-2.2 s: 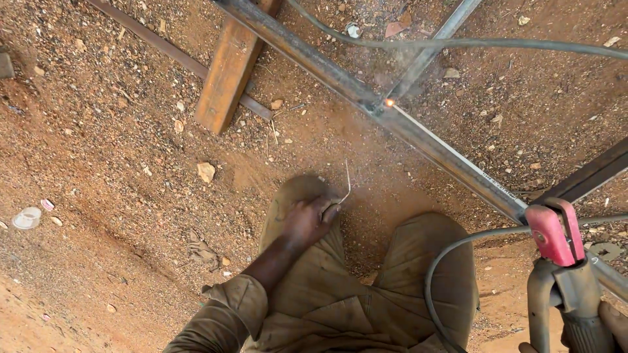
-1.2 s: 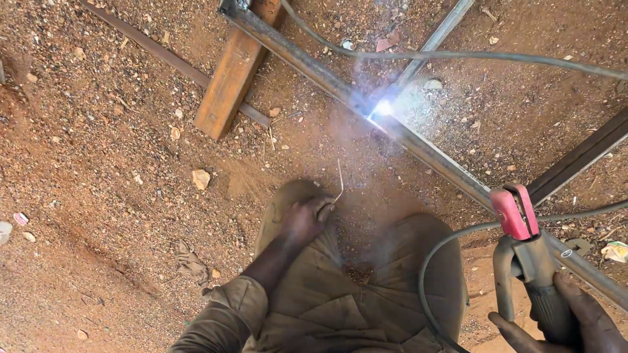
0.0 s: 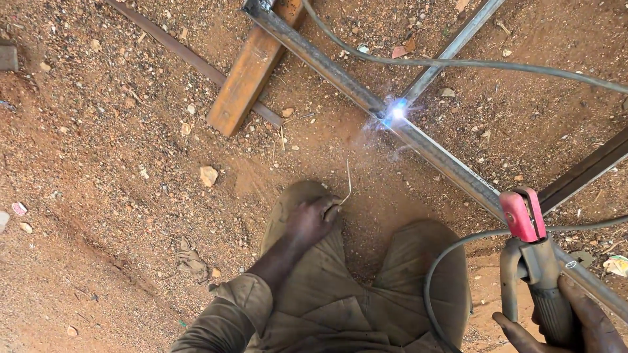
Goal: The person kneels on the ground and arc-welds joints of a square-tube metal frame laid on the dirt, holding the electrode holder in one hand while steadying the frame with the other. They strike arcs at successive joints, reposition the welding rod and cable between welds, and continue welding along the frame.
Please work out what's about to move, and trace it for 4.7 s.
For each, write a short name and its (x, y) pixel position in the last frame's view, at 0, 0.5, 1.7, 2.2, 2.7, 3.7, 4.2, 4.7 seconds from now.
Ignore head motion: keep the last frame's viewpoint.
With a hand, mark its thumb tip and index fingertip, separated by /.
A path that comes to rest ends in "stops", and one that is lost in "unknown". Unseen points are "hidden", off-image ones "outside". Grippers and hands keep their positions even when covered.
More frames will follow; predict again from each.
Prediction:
red-headed electrode holder with welding rod: (536, 253) hidden (317, 177) (314, 183) (318, 183) (313, 184) (330, 188) (319, 183)
thin bent metal rod: (349, 185) (346, 187) (219, 59) (222, 59) (230, 57) (223, 61) stops
left hand: (338, 209)/(340, 200) (335, 213)/(338, 203) (221, 84)/(220, 82) (222, 83)/(218, 79) (229, 82)/(221, 77) (221, 81)/(216, 79) (224, 82)/(216, 76) (218, 81)/(219, 81)

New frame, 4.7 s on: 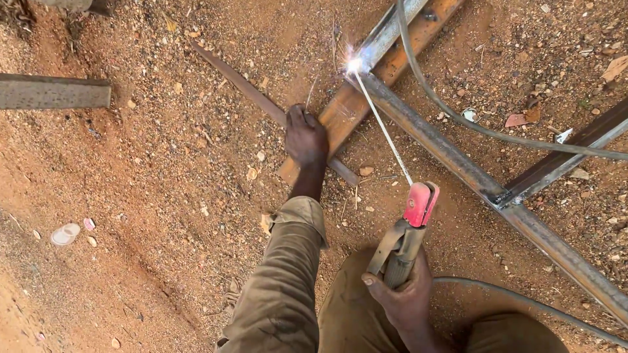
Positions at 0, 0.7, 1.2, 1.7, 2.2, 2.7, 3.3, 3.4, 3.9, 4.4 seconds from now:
red-headed electrode holder with welding rod: (409, 236) (430, 229) (419, 229) (450, 215) (462, 213) (473, 204) (423, 226) (415, 223) stops
right hand: (367, 274)/(391, 243) (389, 276)/(409, 248) (379, 277)/(401, 241) (415, 273)/(431, 236) (432, 267)/(437, 239) (458, 256)/(449, 239) (379, 271)/(403, 237) (373, 268)/(398, 235) (372, 269)/(387, 241) (381, 269)/(389, 243)

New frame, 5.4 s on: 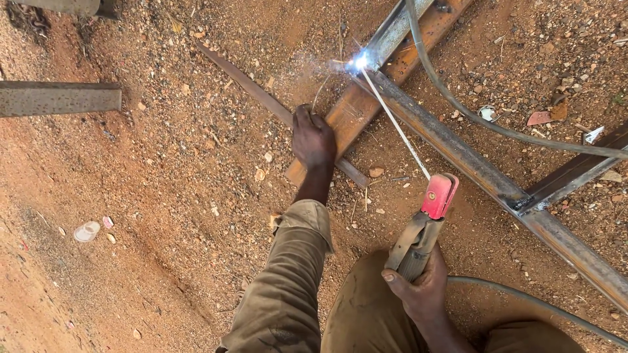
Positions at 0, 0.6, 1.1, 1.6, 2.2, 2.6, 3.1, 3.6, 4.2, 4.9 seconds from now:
red-headed electrode holder with welding rod: (428, 227) (425, 225) (433, 220) (428, 221) (430, 216) (433, 216) (428, 214) (447, 202) (466, 187) (477, 187)
right hand: (386, 271)/(404, 245) (385, 271)/(405, 237) (395, 267)/(413, 234) (388, 266)/(408, 233) (394, 265)/(410, 233) (398, 265)/(411, 235) (392, 264)/(410, 226) (414, 257)/(427, 217) (441, 245)/(480, 177) (482, 224)/(467, 184)

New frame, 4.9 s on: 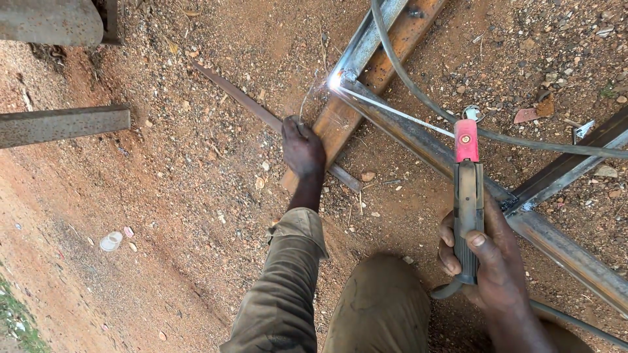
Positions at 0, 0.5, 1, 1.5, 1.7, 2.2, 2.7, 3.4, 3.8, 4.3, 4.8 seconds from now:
red-headed electrode holder with welding rod: (468, 191) (488, 198) (454, 195) (459, 192) (460, 193) (462, 190) (465, 186) (497, 166) (501, 148) (514, 143) (515, 142)
right hand: (473, 232)/(460, 186) (483, 247)/(470, 191) (442, 243)/(452, 188) (452, 235)/(454, 185) (459, 233)/(453, 187) (469, 231)/(454, 188) (471, 222)/(455, 186) (503, 216)/(494, 164) (510, 194)/(498, 143) (540, 186)/(511, 158) (550, 182)/(514, 158)

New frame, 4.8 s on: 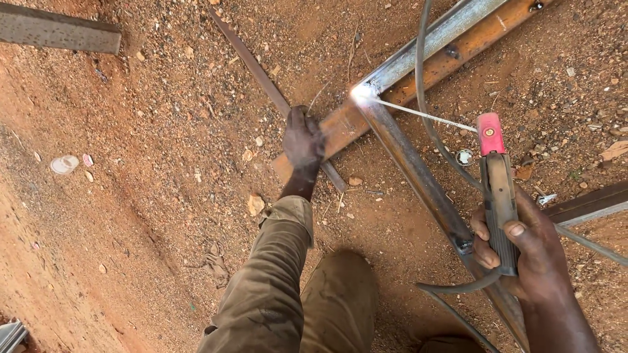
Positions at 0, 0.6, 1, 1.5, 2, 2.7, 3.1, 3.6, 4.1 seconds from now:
red-headed electrode holder with welding rod: (496, 182) (492, 186) (493, 185) (488, 192) (477, 196) (473, 195) stops
right hand: (517, 225)/(491, 195) (496, 230)/(487, 185) (506, 227)/(484, 190) (517, 216)/(474, 214) (498, 224)/(463, 197) (481, 228)/(461, 203) (479, 221)/(455, 202) (479, 223)/(460, 198) (473, 224)/(458, 199)

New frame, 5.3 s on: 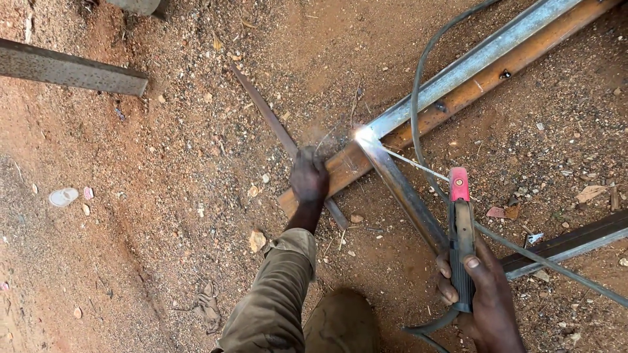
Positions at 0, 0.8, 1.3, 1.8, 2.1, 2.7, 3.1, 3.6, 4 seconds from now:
red-headed electrode holder with welding rod: (461, 228) (468, 234) (456, 234) (453, 231) (474, 237) (456, 230) (469, 236) (457, 233) (459, 231)
right hand: (467, 256)/(451, 235) (473, 265)/(458, 240) (467, 259)/(444, 242) (462, 256)/(442, 242) (480, 266)/(456, 241) (464, 256)/(445, 236) (474, 267)/(456, 244) (461, 261)/(447, 241) (465, 262)/(448, 238)

